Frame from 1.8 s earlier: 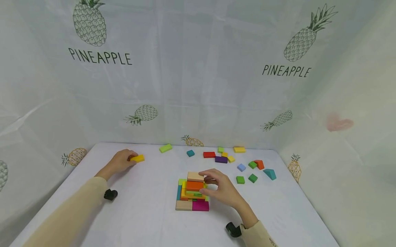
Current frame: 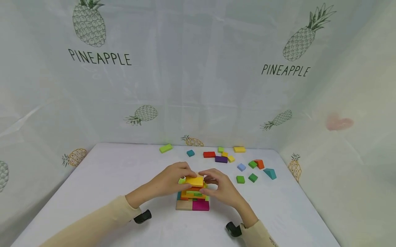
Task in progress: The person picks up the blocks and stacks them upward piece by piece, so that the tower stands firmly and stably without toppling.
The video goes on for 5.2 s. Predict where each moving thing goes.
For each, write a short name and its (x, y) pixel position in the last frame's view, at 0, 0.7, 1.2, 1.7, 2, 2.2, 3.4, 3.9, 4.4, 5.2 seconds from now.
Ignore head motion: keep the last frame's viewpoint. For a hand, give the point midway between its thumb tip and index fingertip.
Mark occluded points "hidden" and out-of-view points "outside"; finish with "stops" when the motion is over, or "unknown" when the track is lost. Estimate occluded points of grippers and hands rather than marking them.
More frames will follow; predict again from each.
lime green rectangular block: (166, 148) (166, 148) (166, 148) (166, 148) (166, 148) (166, 148) (168, 156) (176, 158) (189, 167) (196, 173)
left hand: (195, 185) (195, 187) (188, 174) (169, 153) (166, 150) (164, 151) (165, 158) (175, 161) (189, 171) (195, 176)

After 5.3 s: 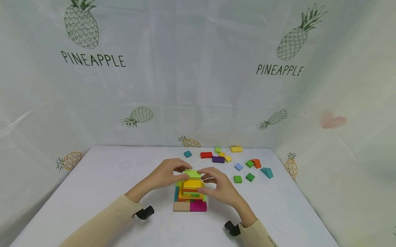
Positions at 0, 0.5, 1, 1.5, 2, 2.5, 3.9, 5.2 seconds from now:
purple rectangular block: (218, 160) (218, 160) (218, 160) (218, 160) (218, 160) (218, 160) (217, 163) (208, 174)
right hand: (198, 183) (198, 184) (198, 184) (198, 184) (198, 183) (211, 174) (218, 164) (210, 178)

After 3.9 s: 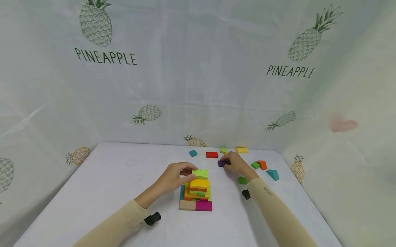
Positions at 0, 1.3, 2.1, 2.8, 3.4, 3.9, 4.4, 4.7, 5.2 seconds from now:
purple rectangular block: (223, 163) (216, 174) (205, 181) (202, 182) stops
right hand: (223, 165) (217, 177) (206, 185) (203, 187) (201, 187) (203, 184) (202, 185) (203, 185) (211, 169)

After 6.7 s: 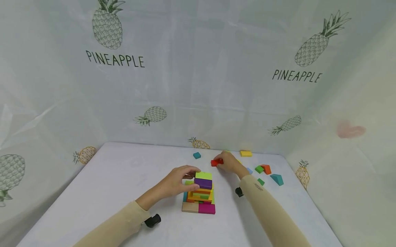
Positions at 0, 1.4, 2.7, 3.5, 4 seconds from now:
red rectangular block: (217, 162) (205, 174) stops
right hand: (217, 165) (205, 176) (206, 177) (223, 168) (244, 159)

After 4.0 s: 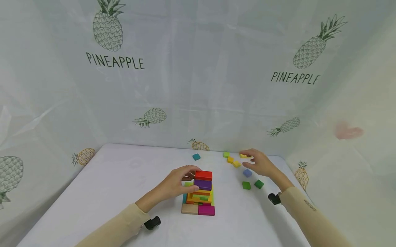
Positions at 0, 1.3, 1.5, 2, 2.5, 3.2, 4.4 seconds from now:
light yellow rectangular block: (244, 155) (243, 159) (243, 159) (244, 162) (233, 160) (209, 179) (205, 181)
right hand: (243, 160) (244, 163) (244, 163) (245, 164) (234, 162) (208, 183) (205, 186)

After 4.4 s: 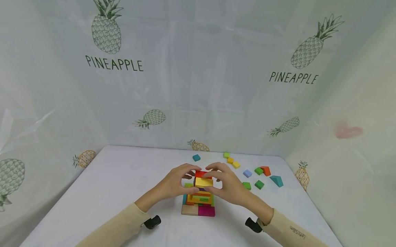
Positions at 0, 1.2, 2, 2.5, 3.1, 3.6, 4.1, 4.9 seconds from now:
small teal square block: (196, 158) (196, 158) (196, 158) (196, 158) (196, 158) (196, 158) (196, 158) (206, 160)
right hand: (205, 186) (206, 185) (206, 185) (215, 176) (209, 163) (204, 162) (201, 164) (208, 163)

